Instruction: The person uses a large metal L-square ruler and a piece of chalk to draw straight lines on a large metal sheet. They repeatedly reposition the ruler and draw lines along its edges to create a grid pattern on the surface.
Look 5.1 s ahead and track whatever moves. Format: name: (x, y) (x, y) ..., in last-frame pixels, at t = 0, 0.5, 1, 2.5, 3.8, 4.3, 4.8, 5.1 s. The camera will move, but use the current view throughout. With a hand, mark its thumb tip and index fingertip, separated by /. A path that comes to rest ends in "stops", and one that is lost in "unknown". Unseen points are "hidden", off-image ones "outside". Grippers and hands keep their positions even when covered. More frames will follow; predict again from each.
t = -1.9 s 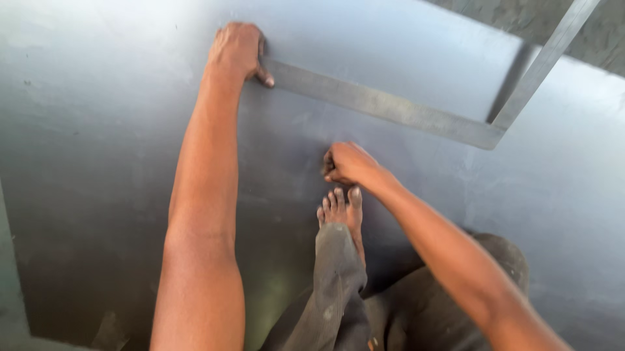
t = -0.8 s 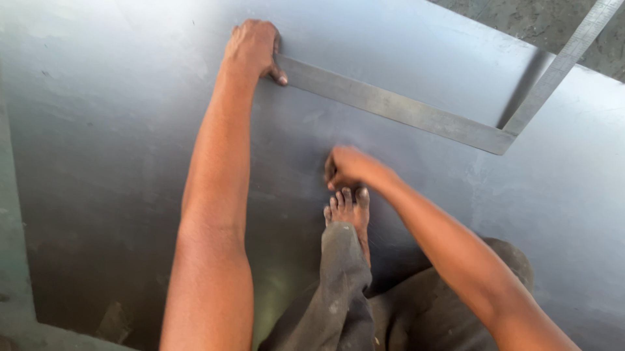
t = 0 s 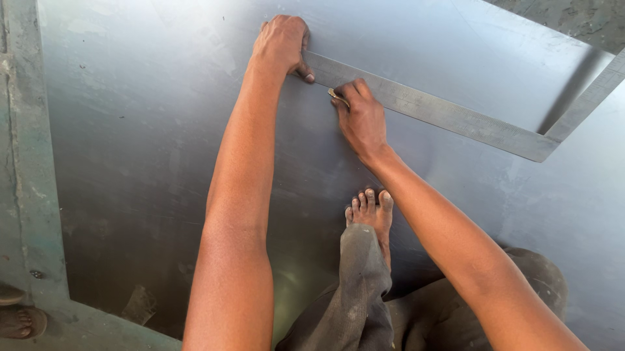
metal L-square ruler: (439, 114) (444, 118) (441, 116) (440, 115) (440, 113) (444, 119) (433, 112) (425, 112)
small yellowish chalk piece: (337, 97) (333, 95) (329, 94) (323, 95) (321, 91) (333, 128) (344, 162) (350, 181)
left hand: (313, 84)/(301, 48) (317, 88)/(304, 57) (315, 88)/(302, 55) (310, 86)/(299, 50) (311, 87)/(301, 49) (319, 87)/(308, 51) (306, 87)/(292, 53) (297, 85)/(284, 52)
right hand: (334, 101)/(336, 96) (324, 129)/(328, 125) (331, 97)/(334, 94) (319, 99)/(322, 91) (323, 95)/(326, 92) (318, 132)/(322, 128) (314, 115)/(312, 116) (347, 184)/(345, 178)

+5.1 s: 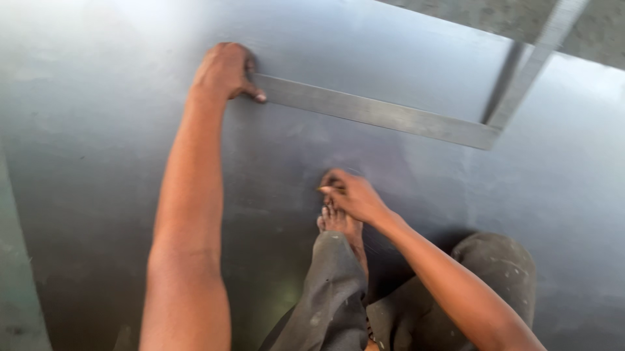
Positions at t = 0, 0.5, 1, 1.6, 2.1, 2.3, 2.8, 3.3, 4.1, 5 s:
metal L-square ruler: (389, 115) (340, 112) (369, 128) (416, 132) (403, 130) (404, 123) (407, 114) (419, 121) (378, 97) (369, 106)
small yellowish chalk piece: (327, 189) (430, 165) (432, 168) (474, 173) (525, 218) (498, 242) (525, 200) (466, 161) (526, 296) (531, 300)
left hand: (263, 103)/(246, 73) (231, 119)/(218, 88) (271, 118)/(259, 84) (330, 126)/(323, 95) (329, 124)/(323, 94) (331, 116)/(325, 84) (331, 107)/(336, 74) (327, 107)/(325, 77) (306, 89)/(298, 50) (296, 99)/(289, 63)
right hand: (325, 193)/(323, 187) (432, 167)/(434, 165) (438, 170)/(437, 172) (480, 178)/(479, 179) (528, 221)/(525, 218) (504, 244)/(510, 241) (530, 204)/(531, 199) (472, 165)/(468, 166) (536, 300)/(532, 301) (546, 304)/(553, 317)

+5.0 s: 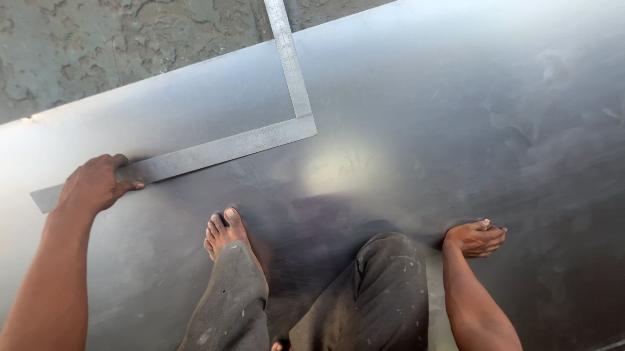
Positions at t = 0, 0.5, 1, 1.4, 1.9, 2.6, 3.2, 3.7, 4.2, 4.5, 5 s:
metal L-square ruler: (223, 150) (259, 131) (342, 109) (346, 91) (232, 143) (246, 144) (245, 145) (262, 140) (248, 147) stops
small yellowish chalk piece: (475, 225) (479, 225) (465, 223) hidden hidden hidden hidden (288, 163) hidden hidden hidden
left hand: (142, 186)/(123, 162) (192, 159)/(175, 135) (278, 135)/(263, 114) (274, 115)/(257, 93) (162, 180)/(131, 162) (175, 178)/(156, 158) (174, 180)/(156, 158) (185, 177)/(166, 156) (176, 183)/(160, 163) (174, 183)/(154, 163) (173, 183)/(151, 164)
right hand: (492, 220)/(508, 227) (486, 220)/(488, 226) (471, 219)/(471, 225) (470, 217)/(484, 225) (492, 217)/(508, 226) (307, 151)/(312, 153) (309, 153)/(313, 156) (291, 164)/(291, 160) (311, 155)/(314, 156) stops

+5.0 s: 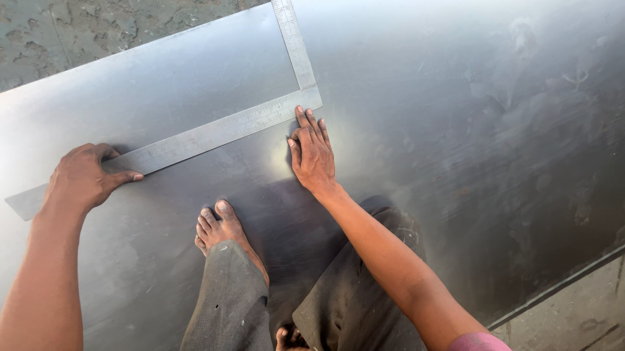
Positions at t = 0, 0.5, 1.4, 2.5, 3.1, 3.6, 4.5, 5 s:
metal L-square ruler: (220, 132) (219, 132) (275, 79) outside outside (432, 38) (461, 42) (399, 58)
left hand: (142, 179)/(113, 159) (142, 180)/(112, 162) (188, 101)/(160, 68) (454, 27)/(443, 8) (448, 34)/(433, 13) (369, 68)/(352, 47) (389, 78)/(375, 54) (277, 99)/(251, 68)
right hand: (293, 138)/(296, 141) (291, 139)/(295, 141) (523, 119)/(530, 124) (472, 140)/(469, 146) (478, 145)/(472, 153) (483, 144)/(480, 153) (507, 145)/(507, 155) unknown

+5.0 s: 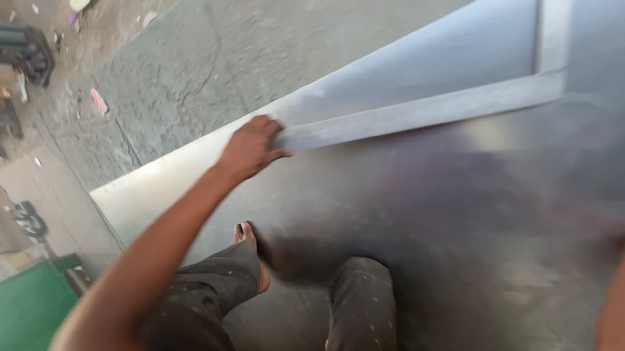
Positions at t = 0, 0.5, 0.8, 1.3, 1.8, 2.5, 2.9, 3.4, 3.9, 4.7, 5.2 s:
metal L-square ruler: (444, 108) (285, 153) (303, 146) (296, 157) (310, 151) (318, 152) stops
small yellowish chalk piece: hidden hidden hidden hidden hidden (296, 176) (290, 175) (297, 193) (289, 174) (278, 178) (273, 183)
left hand: (292, 158)/(279, 132) (217, 195)/(202, 181) (244, 181)/(234, 162) (247, 181)/(238, 165) (248, 182)/(240, 165) (260, 181)/(249, 164) (264, 181)/(254, 167) stops

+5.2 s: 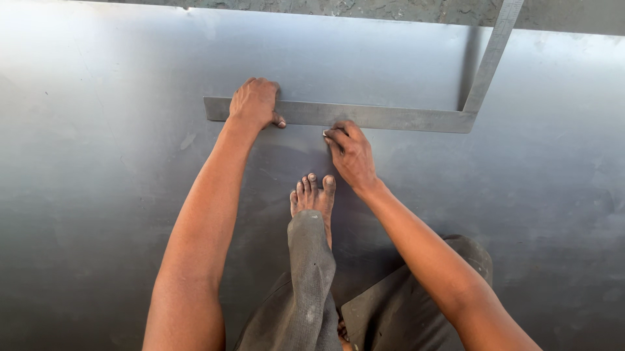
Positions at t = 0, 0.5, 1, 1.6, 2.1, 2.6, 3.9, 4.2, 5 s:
metal L-square ruler: (383, 118) (384, 116) (384, 116) (344, 118) (371, 86) (550, 132) (523, 177) (472, 156) (496, 121)
small yellowish chalk piece: (326, 134) (325, 129) (357, 142) (455, 176) (495, 181) (615, 209) (585, 226) (602, 221) hidden
left hand: (283, 129)/(272, 104) (284, 126)/(274, 100) (289, 123)/(280, 95) (254, 125)/(243, 96) (277, 124)/(254, 101) (449, 131)/(435, 110) (442, 161)/(429, 146) (395, 162)/(371, 159) (387, 144)/(369, 143)
right hand: (328, 134)/(326, 129) (328, 130)/(326, 127) (364, 146)/(362, 142) (456, 180)/(460, 173) (497, 176)/(495, 175) (623, 200)/outside (590, 221)/(592, 225) (614, 214)/(622, 223) unknown

